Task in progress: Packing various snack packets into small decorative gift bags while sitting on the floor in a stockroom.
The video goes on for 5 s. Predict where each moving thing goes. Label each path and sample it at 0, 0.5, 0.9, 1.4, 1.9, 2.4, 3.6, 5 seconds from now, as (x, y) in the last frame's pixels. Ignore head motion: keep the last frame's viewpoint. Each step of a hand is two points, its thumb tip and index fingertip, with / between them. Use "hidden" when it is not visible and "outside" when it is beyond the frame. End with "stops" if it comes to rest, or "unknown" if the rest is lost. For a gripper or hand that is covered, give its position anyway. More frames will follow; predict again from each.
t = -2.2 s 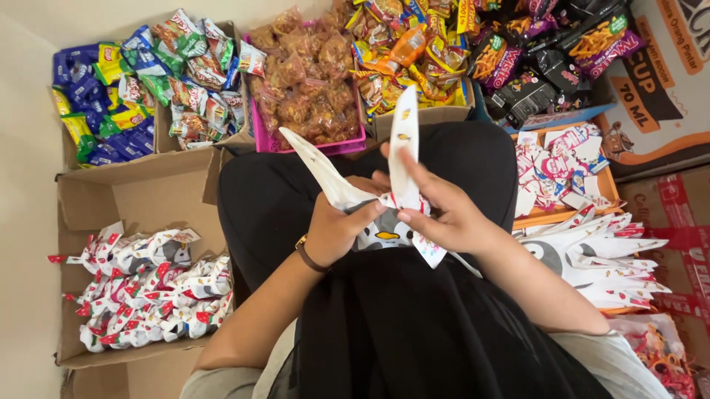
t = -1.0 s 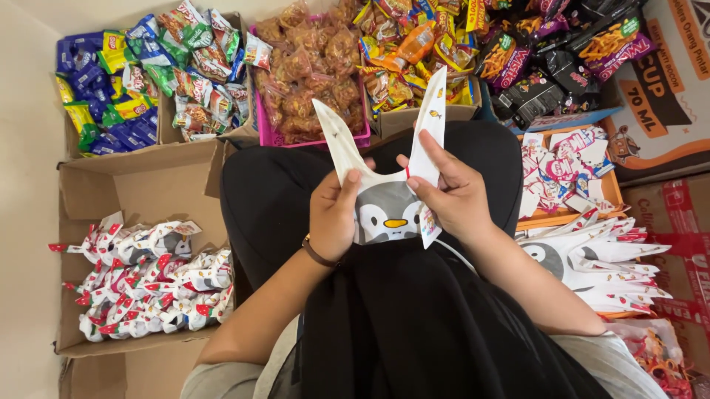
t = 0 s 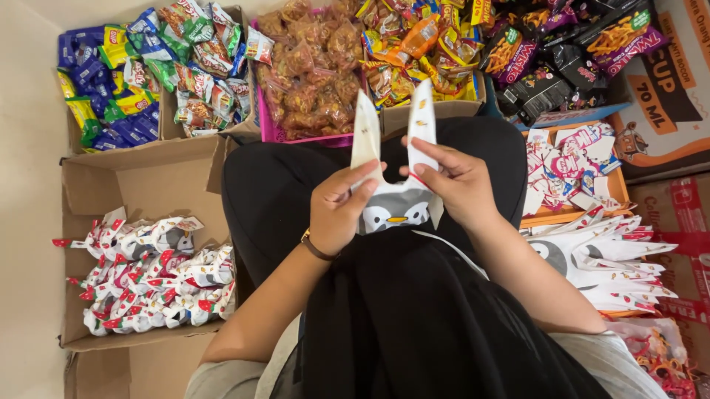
penguin gift bag with tag: (396, 206) (403, 212) (397, 207) (393, 217) (391, 219) (379, 209) (386, 219) (300, 211)
left hand: (377, 182)/(375, 162) (394, 200)/(404, 193) (382, 191)/(392, 183) (379, 188)/(381, 156) (384, 190)/(382, 165) (366, 163)/(352, 155) (394, 183)/(398, 191) (268, 173)/(292, 189)
right hand: (406, 172)/(411, 140) (400, 183)/(399, 180) (414, 184)/(413, 150) (411, 182)/(398, 193) (411, 200)/(398, 201) (397, 217)/(389, 220) (392, 198)/(391, 124) (363, 232)/(346, 154)

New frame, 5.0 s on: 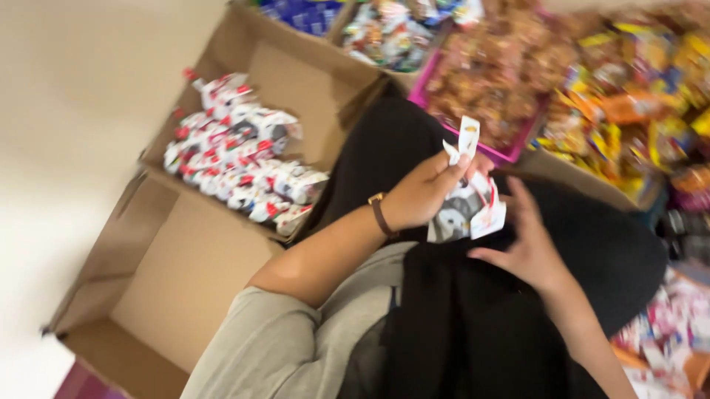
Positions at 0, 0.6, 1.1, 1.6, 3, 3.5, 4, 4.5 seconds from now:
penguin gift bag with tag: (464, 206) (289, 128) (287, 131) (282, 141) stops
left hand: (475, 156)/(477, 183) (290, 102)/(270, 104) (297, 136)/(293, 130) (337, 139)/(343, 136) (435, 122)/(428, 100) (434, 120)/(421, 113) (421, 112)/(410, 103) (422, 110)/(408, 102)
right hand: (474, 253)/(517, 177) (573, 192)/(590, 171) (552, 179)/(566, 162) (556, 180)/(568, 162) (667, 225)/(672, 214) outside outside outside

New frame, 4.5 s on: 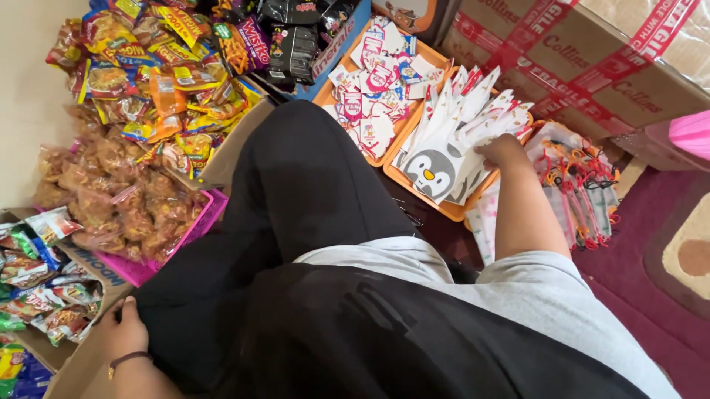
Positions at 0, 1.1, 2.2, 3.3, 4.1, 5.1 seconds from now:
penguin gift bag: (442, 166) (300, 194) (195, 265) (218, 316) (197, 306) (113, 290)
left hand: (128, 298)/(125, 302) (168, 231)/(177, 219) (184, 275)/(199, 279) (197, 290)/(193, 265) (188, 305)/(175, 267) (94, 268)/(115, 255)
right hand: (474, 150)/(490, 156) (283, 132)/(272, 117) (209, 238)/(228, 245) (235, 333)/(237, 314) (224, 303)/(211, 296) (150, 205)/(128, 185)

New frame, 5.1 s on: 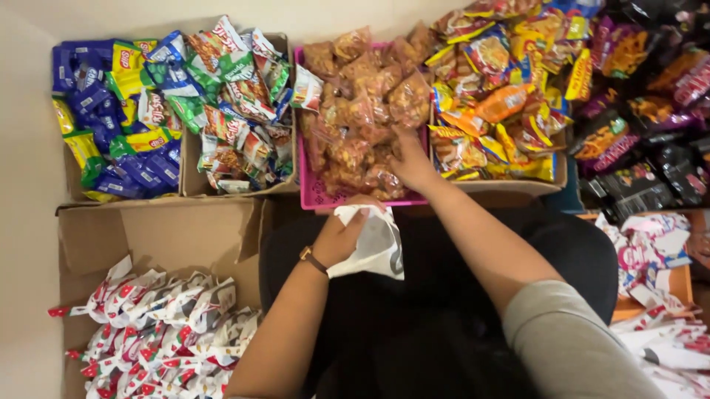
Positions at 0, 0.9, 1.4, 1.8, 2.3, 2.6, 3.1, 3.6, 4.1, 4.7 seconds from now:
penguin gift bag: (371, 244) (386, 242) (412, 326) (418, 359) (427, 394) (428, 392) (421, 394) (409, 370) (397, 358) (352, 314)
clear packet of brown snacks: (388, 150) (425, 192) (432, 302) (434, 362) (415, 387) (406, 387) (400, 380) (394, 374) (382, 348) hidden
left hand: (366, 205)/(383, 207) (368, 220)/(386, 212) (383, 287)/(406, 273) (390, 317)/(411, 301) (404, 340)/(436, 331) (395, 345)/(439, 344) (391, 345)/(430, 333) (377, 336)/(408, 320) (362, 311)/(391, 294) (304, 318)/(325, 249)
right hand: (387, 158)/(392, 127) (416, 204)/(420, 186) (439, 315)/(437, 281) (428, 377)/(429, 343) outside/(429, 369) (434, 393)/(427, 387) (429, 391)/(405, 387) (424, 394)/(380, 383) (424, 366)/(392, 356) (380, 325)/(339, 313)

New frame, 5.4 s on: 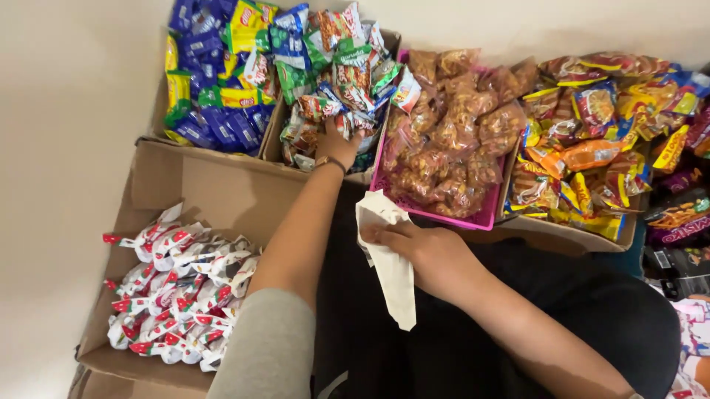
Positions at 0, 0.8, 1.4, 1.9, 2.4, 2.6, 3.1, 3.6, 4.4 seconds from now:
penguin gift bag: (385, 244) (380, 289) (376, 338) (375, 346) (372, 343) (374, 348) (375, 340) (377, 338) (378, 347)
orange, white and green snack packet: (346, 126) (311, 243) (364, 366) (348, 369) (368, 333) (375, 320) hidden hidden hidden
left hand: (366, 132)/(332, 117) (300, 252)/(285, 218) (364, 377)/(327, 299) (361, 390)/(359, 316) (365, 351)/(351, 328) (375, 321)/(350, 309) (370, 332)/(381, 285) (387, 316)/(387, 296) (384, 325)/(393, 304)
right hand: (402, 263)/(370, 240) (397, 308)/(367, 288) (402, 347)/(384, 342) (400, 346)/(388, 318) (403, 350)/(391, 345) (398, 346)/(396, 357) (401, 340)/(394, 348) (403, 334)/(392, 332) (405, 340)/(395, 339)

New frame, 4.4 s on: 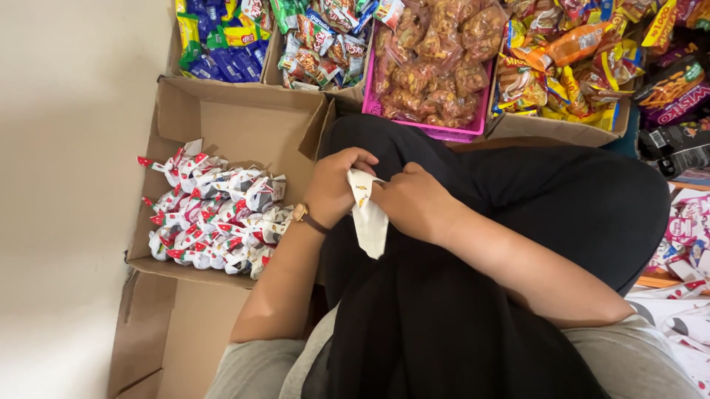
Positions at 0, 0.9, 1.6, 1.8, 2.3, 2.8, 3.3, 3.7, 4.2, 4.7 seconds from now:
penguin gift bag: (367, 205) (372, 208) (372, 124) (357, 88) (313, 78) (310, 82) (346, 139) (364, 219) (370, 215) (368, 206)
orange, white and green snack packet: hidden hidden (362, 112) (343, 82) (303, 72) (297, 76) (331, 132) (356, 194) (364, 212) (360, 207)
blue snack packet: hidden hidden hidden hidden (243, 62) (246, 60) (232, 74) (330, 218) (351, 200) (357, 191)
left hand: (371, 185)/(377, 163) (370, 189)/(375, 174) (287, 110)/(318, 85) (293, 88)/(299, 85) (260, 71)/(245, 49) (250, 63)/(242, 54) (228, 80)/(211, 61) (322, 221)/(330, 217) (334, 199)/(357, 205) (316, 203)/(286, 116)
right hand: (391, 200)/(382, 199) (384, 202)/(376, 205) (393, 137)/(369, 126) (375, 108)/(351, 95) (332, 88)/(309, 79) (324, 91)/(299, 82) (366, 151)/(346, 141) (383, 211)/(366, 216) (381, 218)/(374, 221) (390, 210)/(375, 204)

